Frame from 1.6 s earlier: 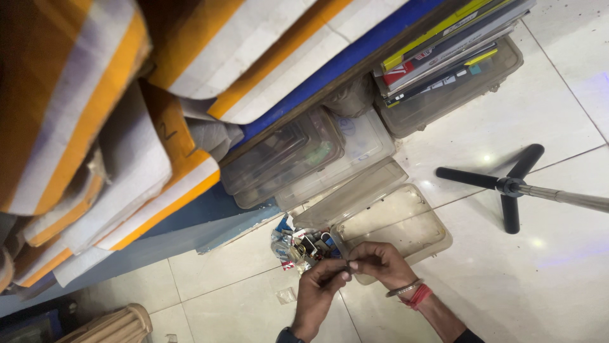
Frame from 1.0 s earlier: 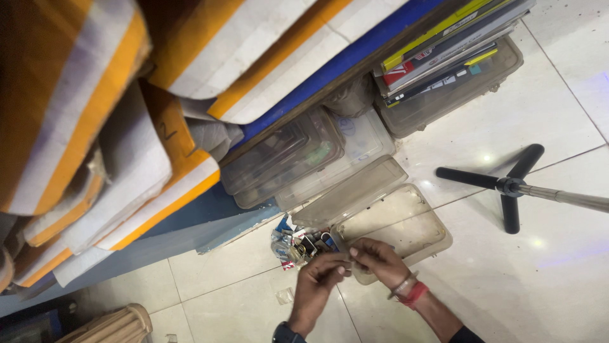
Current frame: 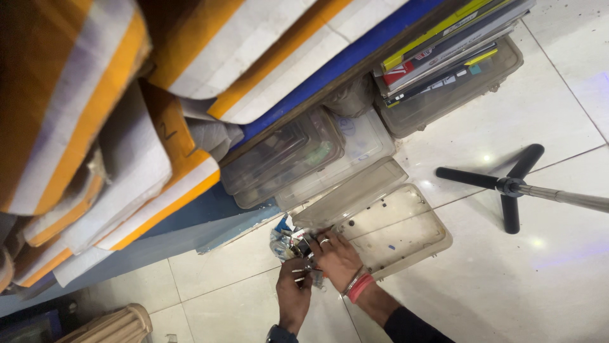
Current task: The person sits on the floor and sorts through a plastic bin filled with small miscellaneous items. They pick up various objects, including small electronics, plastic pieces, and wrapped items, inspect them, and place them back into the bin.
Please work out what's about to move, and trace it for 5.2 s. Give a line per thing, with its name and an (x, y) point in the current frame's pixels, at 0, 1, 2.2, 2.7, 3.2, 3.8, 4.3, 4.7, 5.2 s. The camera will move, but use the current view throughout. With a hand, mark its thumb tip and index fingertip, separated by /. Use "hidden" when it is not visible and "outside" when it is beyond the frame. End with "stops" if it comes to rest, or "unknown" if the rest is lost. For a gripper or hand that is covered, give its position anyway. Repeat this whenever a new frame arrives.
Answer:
gray square plate: hidden hidden hidden hidden hidden hidden (339, 277) (355, 263) (374, 246)
left hand: (309, 275)/(302, 261) (302, 255)/(295, 248) (299, 277)/(295, 269) (312, 286)/(307, 270) (312, 277)/(310, 271) (320, 269)/(310, 255) (337, 287)/(335, 276) (314, 286)/(309, 270) (318, 266)/(317, 251)
right hand: (323, 261)/(313, 241) (387, 234)/(386, 220) (384, 249)/(382, 235) (326, 278)/(322, 266) (372, 264)/(373, 252) (350, 312)/(345, 303) (349, 281)/(346, 267) (354, 268)/(349, 252) (342, 263)/(334, 243)

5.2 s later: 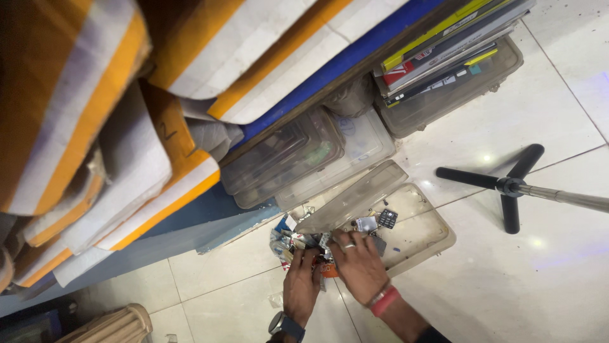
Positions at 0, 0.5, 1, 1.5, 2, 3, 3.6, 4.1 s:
left hand: (319, 266)/(317, 250) (328, 252)/(318, 234) (331, 253)/(326, 240) (359, 258)/(358, 248) (358, 247)/(362, 249) (361, 259)/(363, 245) (367, 264)/(368, 247) (363, 257)/(370, 245)
right hand: (343, 263)/(334, 243) (398, 256)/(402, 229) (379, 247)/(376, 232) (368, 277)/(366, 251) (377, 270)/(381, 252) (378, 271)/(377, 249) (372, 271)/(379, 258) (373, 273)/(368, 254)

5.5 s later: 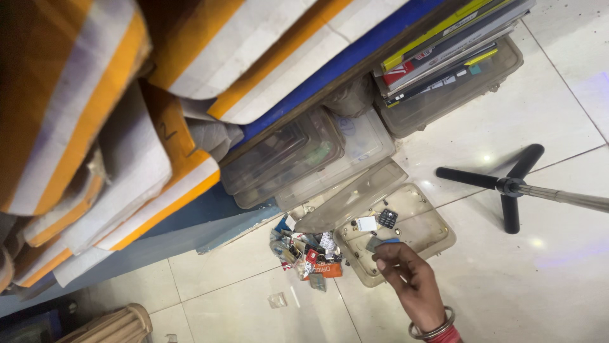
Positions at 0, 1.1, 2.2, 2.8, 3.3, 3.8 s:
small clear plastic pouch: (277, 300) (277, 298) (339, 254) (387, 229) (387, 229) hidden
small shiny white wrapped part: hidden hidden hidden hidden (335, 260) (386, 223)
left hand: (274, 306)/(282, 295) (286, 297)/(286, 289) (332, 266)/(332, 260) (302, 243)/(302, 239) (320, 264)/(320, 255) (317, 256)/(311, 229)
right hand: (379, 263)/(378, 254) (392, 244)/(390, 233) (347, 255)/(340, 243) (369, 264)/(365, 251) (342, 259)/(339, 249) (386, 246)/(388, 237)

